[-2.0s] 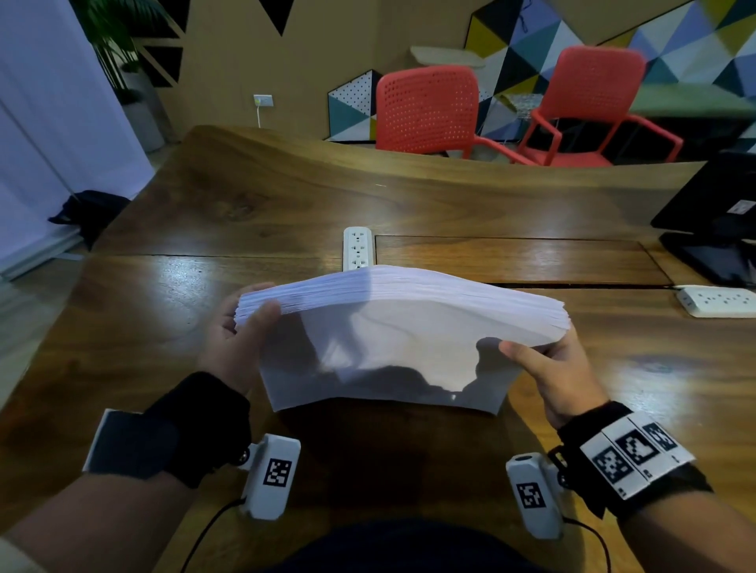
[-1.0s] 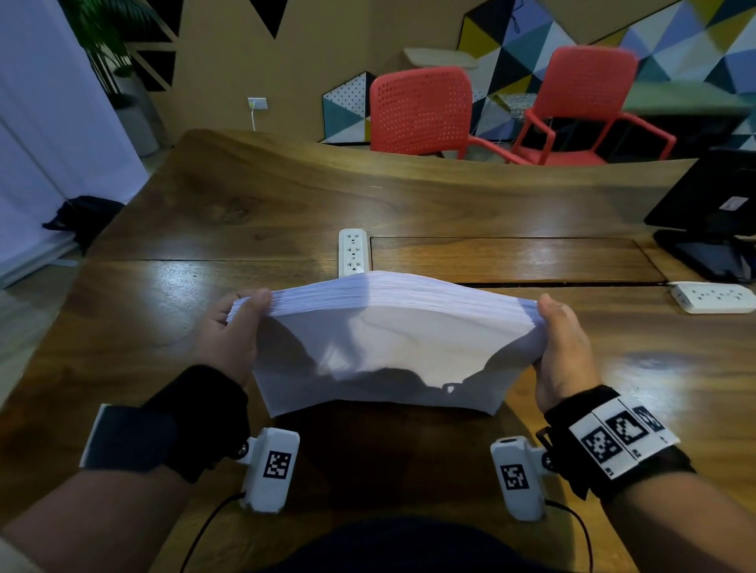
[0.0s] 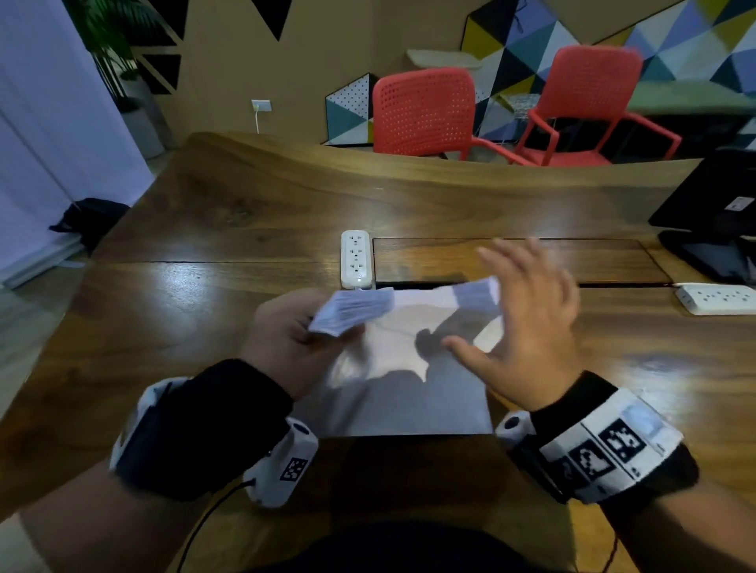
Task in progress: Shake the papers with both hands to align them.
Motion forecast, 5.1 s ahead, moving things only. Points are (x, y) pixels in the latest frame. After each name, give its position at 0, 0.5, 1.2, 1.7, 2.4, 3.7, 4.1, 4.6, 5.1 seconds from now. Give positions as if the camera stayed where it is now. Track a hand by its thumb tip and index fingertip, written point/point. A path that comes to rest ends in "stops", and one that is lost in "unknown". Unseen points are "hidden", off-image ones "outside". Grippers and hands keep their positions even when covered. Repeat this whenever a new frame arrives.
stack of white paper: (399, 360) (429, 330) (425, 290) (414, 306) (406, 302) (402, 302) (408, 314) (468, 285) (439, 242)
left hand: (367, 324)/(363, 311) (344, 323)/(333, 314) (352, 253)/(343, 229) (371, 253)/(338, 216) (303, 176)/(329, 189) (354, 240)/(322, 228) (388, 267)/(360, 252) (310, 317)/(307, 308) (284, 255)/(271, 247)
right hand: (443, 337)/(474, 255) (491, 275)/(492, 269) (525, 235)/(550, 212) (505, 259)/(542, 229) (524, 195)/(519, 221) (557, 179)/(578, 170) (431, 252)/(412, 251) (599, 224)/(598, 226) (588, 256)/(598, 249)

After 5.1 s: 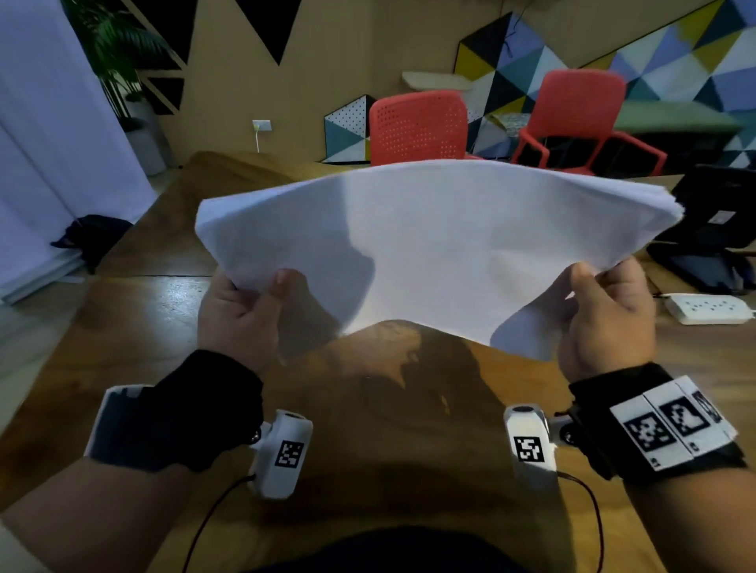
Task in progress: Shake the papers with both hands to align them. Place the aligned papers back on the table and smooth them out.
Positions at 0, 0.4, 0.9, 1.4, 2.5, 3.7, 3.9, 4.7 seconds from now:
stack of white paper: (431, 254) (399, 336) (390, 346) (391, 345) (389, 341) (401, 326) (403, 315) (380, 410)
left hand: (285, 267)/(273, 260) (286, 307)/(285, 299) (292, 317)/(269, 294) (269, 293)/(269, 300) (279, 323)/(282, 307) (293, 335)/(281, 319) (281, 295)/(295, 301) (324, 407)/(318, 397)
right hand: (572, 267)/(580, 260) (524, 320)/(521, 300) (499, 353)/(502, 318) (510, 324)/(518, 304) (554, 284)/(519, 311) (472, 300)/(485, 318) (483, 299)/(483, 304) (438, 414)/(437, 404)

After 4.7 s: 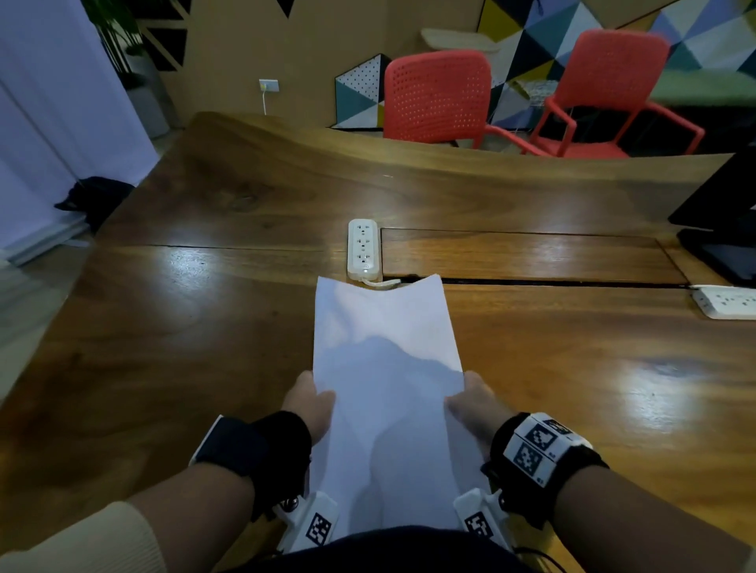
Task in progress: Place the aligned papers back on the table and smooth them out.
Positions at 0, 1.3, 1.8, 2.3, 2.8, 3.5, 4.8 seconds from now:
left hand: (329, 390)/(323, 379) (315, 452)/(333, 416) (314, 437)/(333, 409) (313, 442)/(330, 430) (317, 452)/(331, 427) (347, 524)/(366, 440) (354, 511)/(368, 439)
right hand: (447, 403)/(446, 392) (475, 479)/(465, 471) (480, 452)/(465, 451) (481, 458)/(463, 451) (480, 475)/(458, 448) (470, 572)/(446, 512) (457, 553)/(457, 518)

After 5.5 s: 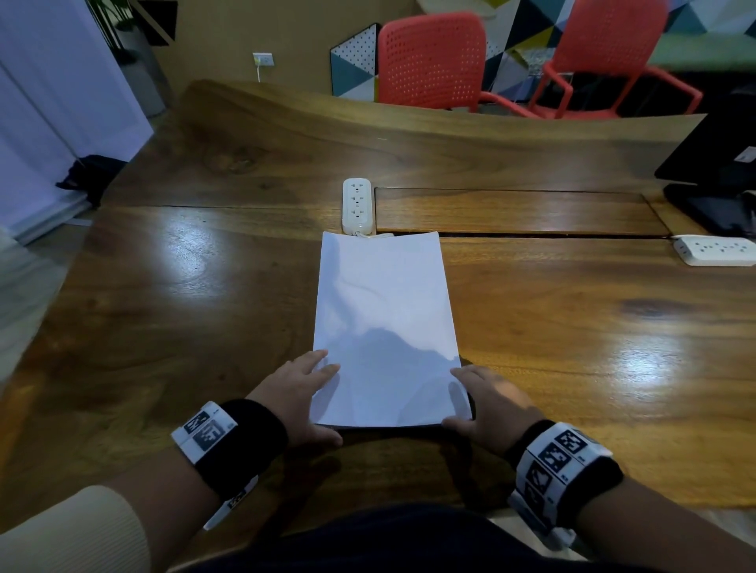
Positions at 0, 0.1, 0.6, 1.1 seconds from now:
left hand: (349, 435)/(341, 354) (348, 431)/(341, 355) (342, 385)/(322, 345) (331, 378)/(317, 344)

